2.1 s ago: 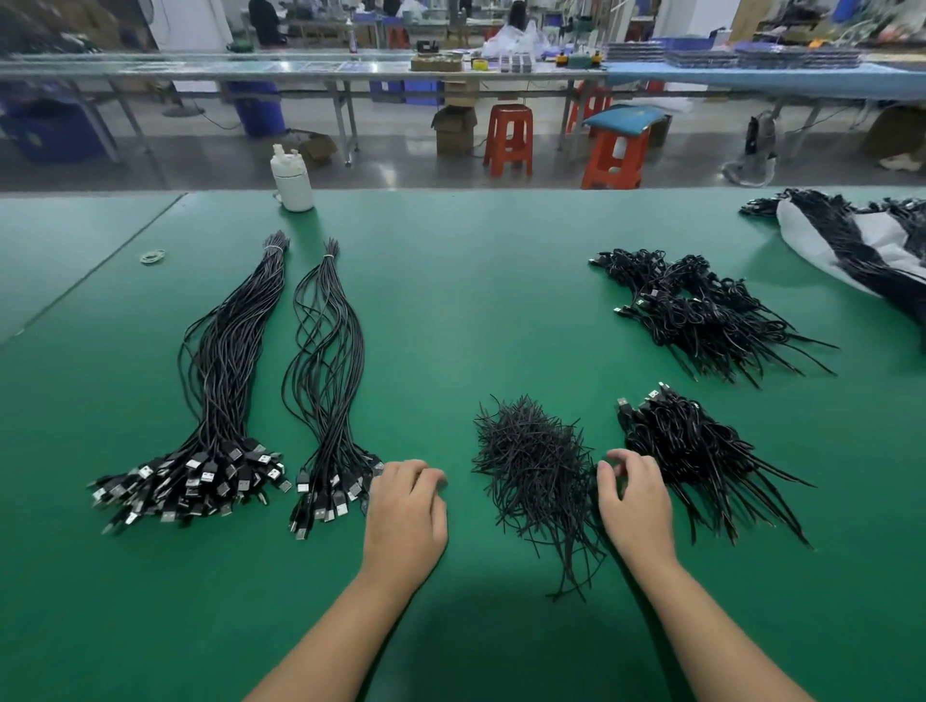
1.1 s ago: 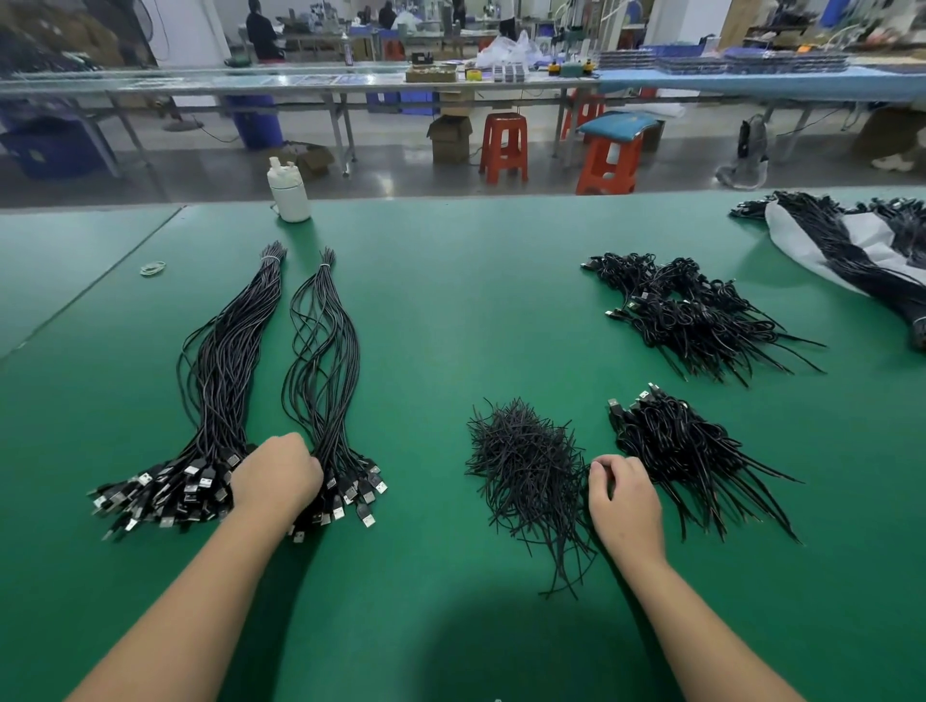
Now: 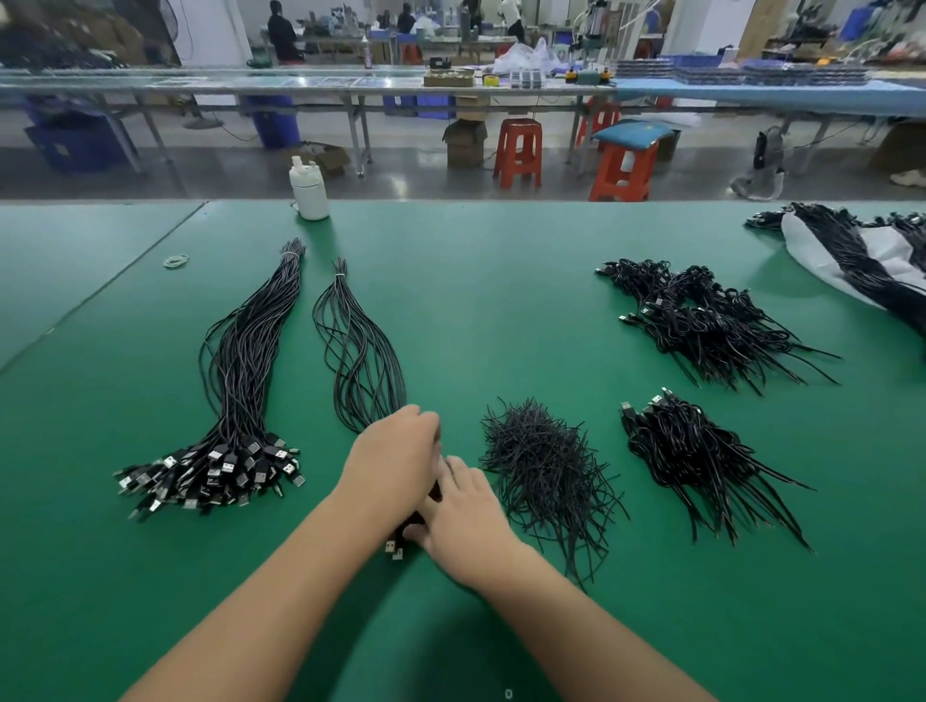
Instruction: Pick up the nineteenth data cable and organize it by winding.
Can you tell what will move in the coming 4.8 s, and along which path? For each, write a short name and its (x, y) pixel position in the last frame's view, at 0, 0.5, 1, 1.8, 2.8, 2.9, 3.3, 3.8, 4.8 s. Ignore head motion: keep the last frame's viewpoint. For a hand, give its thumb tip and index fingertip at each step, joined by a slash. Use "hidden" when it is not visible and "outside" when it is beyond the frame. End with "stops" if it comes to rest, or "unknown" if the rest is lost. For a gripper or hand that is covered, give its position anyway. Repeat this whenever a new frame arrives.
black USB data cable: hidden (426, 450) (412, 390) (415, 487) (427, 474) (424, 477) (429, 473) (428, 468) (415, 542)
small bundle of black USB cables: (372, 394) (370, 384) (368, 374) stops
left hand: (439, 431)/(434, 436) (475, 452)/(473, 452) (385, 335)/(398, 346) (422, 367)/(462, 405) (438, 480)/(450, 511) (435, 484)/(448, 502) (425, 466)/(440, 496) (424, 455)/(440, 469) (409, 545)/(409, 583)

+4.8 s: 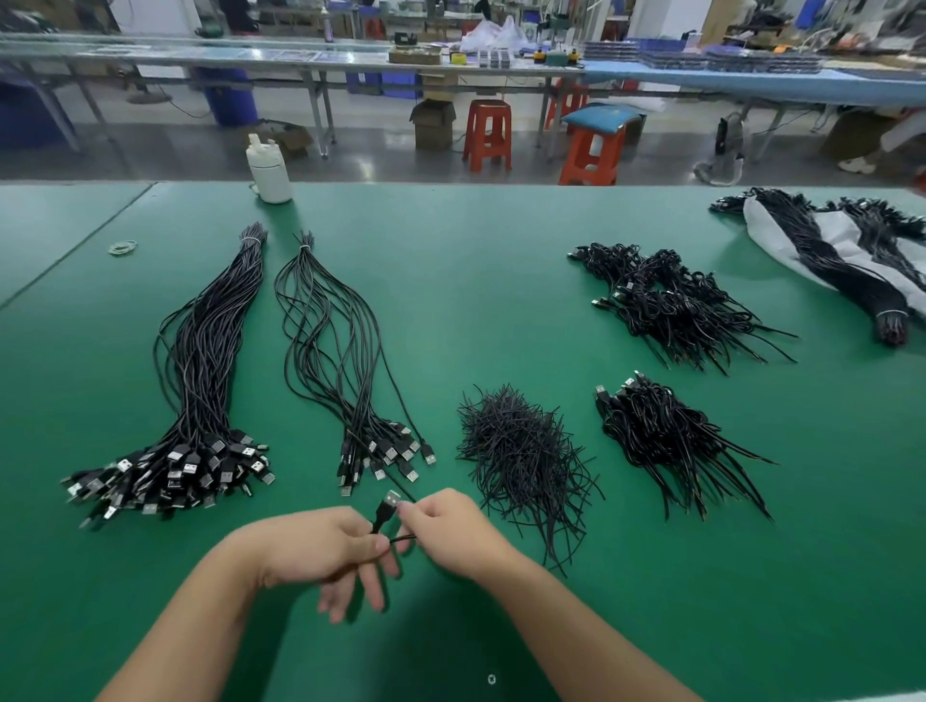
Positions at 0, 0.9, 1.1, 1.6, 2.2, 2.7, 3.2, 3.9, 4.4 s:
black USB data cable: (394, 536) (428, 459) (419, 458) (446, 467) (472, 482) (466, 469) (519, 452) (551, 448) (522, 448)
left hand: (387, 539)/(389, 577) (413, 480)/(413, 515) (416, 432)/(445, 430) (453, 427)/(480, 442) (468, 458)/(482, 501) (476, 458)/(466, 475) (491, 458)/(492, 451) (458, 495)/(458, 499) (452, 491)/(454, 498)
right hand: (399, 502)/(402, 548) (439, 437)/(443, 470) (429, 458)/(429, 489) (437, 500)/(432, 474) (459, 504)/(468, 491) (467, 488)/(459, 481) (524, 451)/(527, 480) (555, 453)/(552, 482) (514, 454)/(494, 477)

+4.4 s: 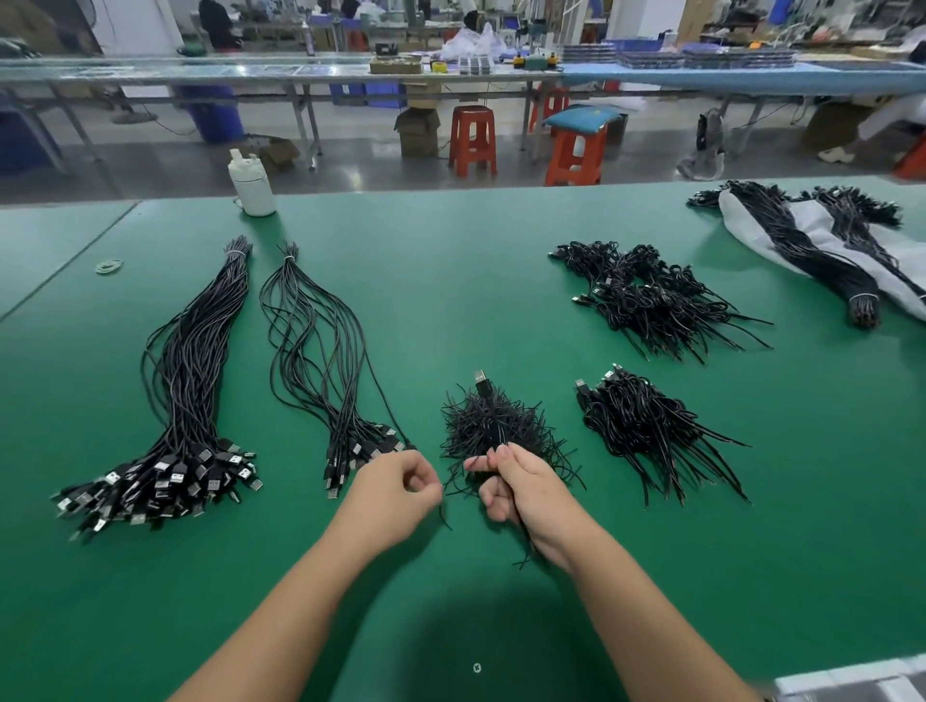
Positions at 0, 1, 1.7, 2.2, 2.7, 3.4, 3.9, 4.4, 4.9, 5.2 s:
black USB data cable: (501, 441) (463, 445) (457, 468) (454, 471) (459, 478) (453, 478) (448, 478) (454, 459) (457, 443) (460, 455)
black twist tie: (441, 483) (460, 458) (460, 465) (455, 468) (453, 467) (457, 469) (448, 472) (443, 457) (450, 446) (454, 444)
left hand: (433, 486)/(434, 493) (455, 458)/(467, 454) (439, 463)/(456, 465) (446, 458)/(453, 467) (447, 459)/(451, 467) (456, 456)/(448, 486) (443, 460)/(442, 469) (438, 458)/(440, 463) (441, 444)/(440, 452) (443, 446)/(446, 445)
right hand: (492, 448)/(474, 471) (470, 457)/(455, 465) (459, 461)/(462, 492) (452, 474)/(461, 486) (452, 479)/(454, 480) (452, 484)/(462, 486) (451, 485)/(470, 494) (479, 464)/(448, 428) (458, 444)/(454, 427) (465, 437)/(457, 435)

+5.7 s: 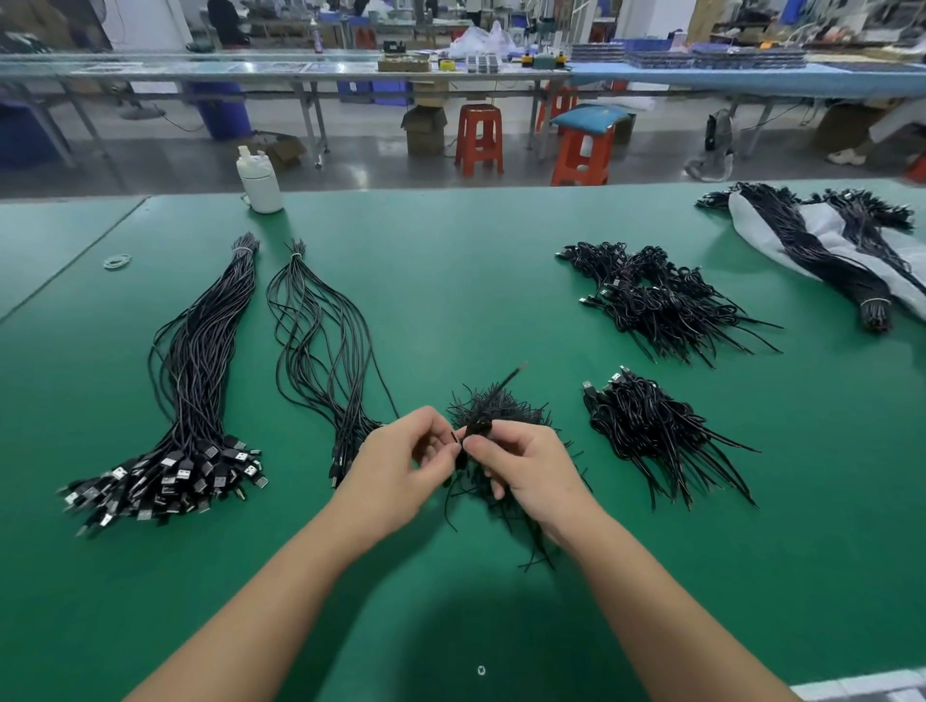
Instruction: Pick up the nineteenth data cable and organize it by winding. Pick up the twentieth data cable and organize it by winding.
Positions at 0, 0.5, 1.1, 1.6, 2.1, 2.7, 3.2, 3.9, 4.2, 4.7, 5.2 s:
black USB data cable: (475, 441) (475, 463) (479, 459) (473, 443) (479, 429) (469, 438) (481, 451) (676, 388) (667, 415) (665, 422) hidden
left hand: (457, 447)/(451, 452) (456, 445)/(456, 450) (460, 451)/(458, 458) (464, 446)/(457, 448) (457, 428)/(456, 445) (460, 446)/(461, 453) (448, 431)/(463, 426) (390, 464)/(393, 447) (388, 471)/(392, 449) (392, 461)/(390, 448) (395, 457)/(383, 444)
right hand: (464, 441)/(456, 436) (476, 440)/(458, 427) (475, 442)/(474, 484) (471, 440)/(468, 438) (481, 433)/(480, 424) (474, 446)/(473, 436) (470, 439)/(467, 449) (675, 378)/(685, 386) (670, 386)/(678, 389) (570, 446)/(566, 435) (573, 442)/(572, 434)

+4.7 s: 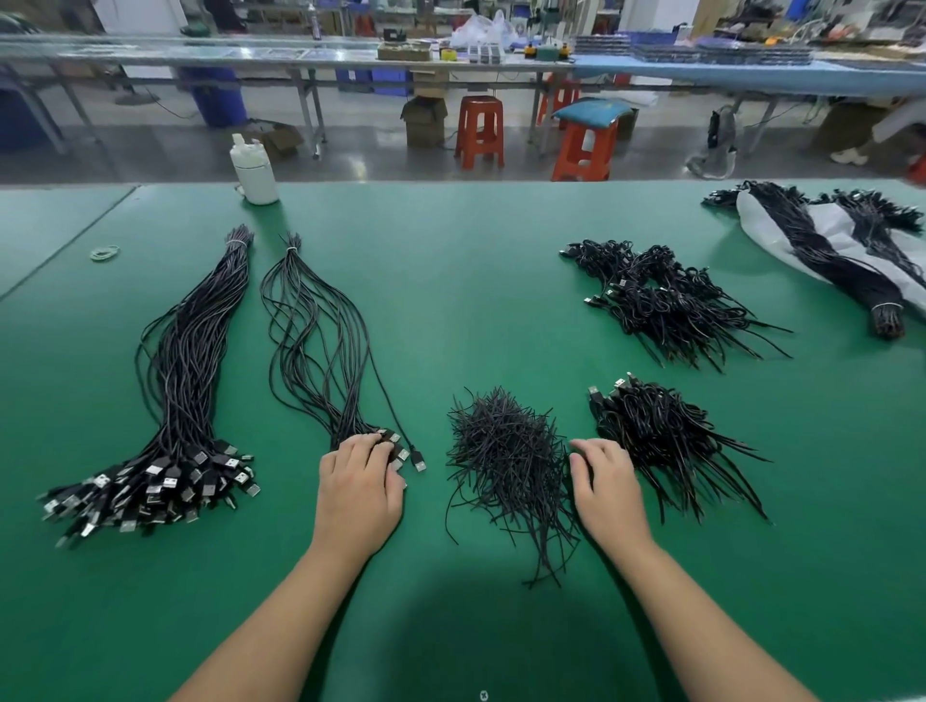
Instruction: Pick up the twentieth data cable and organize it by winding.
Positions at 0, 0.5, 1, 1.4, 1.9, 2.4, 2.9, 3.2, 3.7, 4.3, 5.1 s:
black USB data cable: (373, 362) (373, 362) (371, 368) (396, 404) (388, 444) (473, 435) (449, 469) (429, 446) (386, 422) (405, 430) (405, 414)
left hand: (390, 470)/(388, 455) (394, 465)/(381, 450) (395, 459)/(409, 452) (450, 438)/(454, 440) (490, 423)/(493, 426) (484, 406)/(519, 408) (453, 391)/(503, 394) (365, 315)/(418, 307) (370, 382)/(406, 385) (399, 429)/(394, 466) (405, 418)/(404, 451)
right hand: (576, 454)/(572, 442) (579, 451)/(578, 442) (576, 449)/(577, 443) (577, 447)/(579, 441) (556, 431)/(536, 424) (482, 422)/(475, 463) (460, 431)/(444, 465) (439, 452)/(427, 482) (424, 436)/(417, 465) (425, 431)/(423, 447) (430, 412)/(422, 449)

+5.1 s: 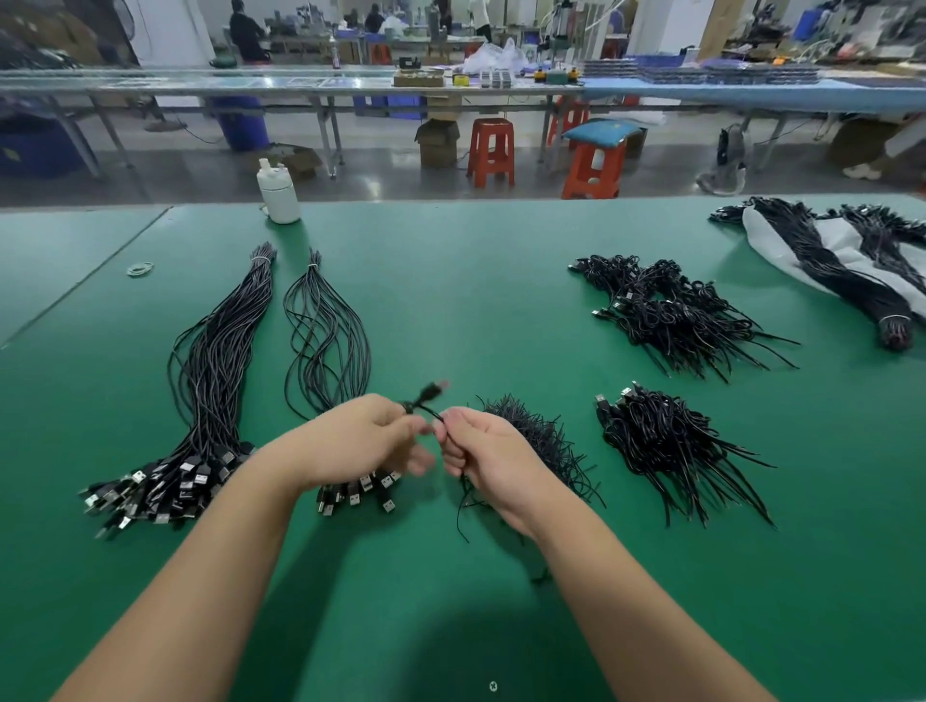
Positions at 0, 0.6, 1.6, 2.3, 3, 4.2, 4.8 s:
black USB data cable: (421, 411) (422, 402) (443, 409) (470, 434) (473, 428) (505, 438) (484, 446)
black twist tie: (459, 517) (459, 517) (459, 517) (459, 517) (459, 517) (461, 509) (463, 468)
left hand: (421, 418)/(419, 450) (426, 379)/(447, 405) (445, 363)/(480, 374) (485, 413)/(509, 444) (499, 427)/(479, 441) (467, 511)/(437, 510) (455, 468)/(460, 471)
right hand: (444, 412)/(436, 445) (471, 433)/(464, 464) (468, 451)/(465, 487) (461, 463)/(464, 438) (490, 450)/(483, 449) (511, 447)/(519, 477) (489, 459)/(503, 488)

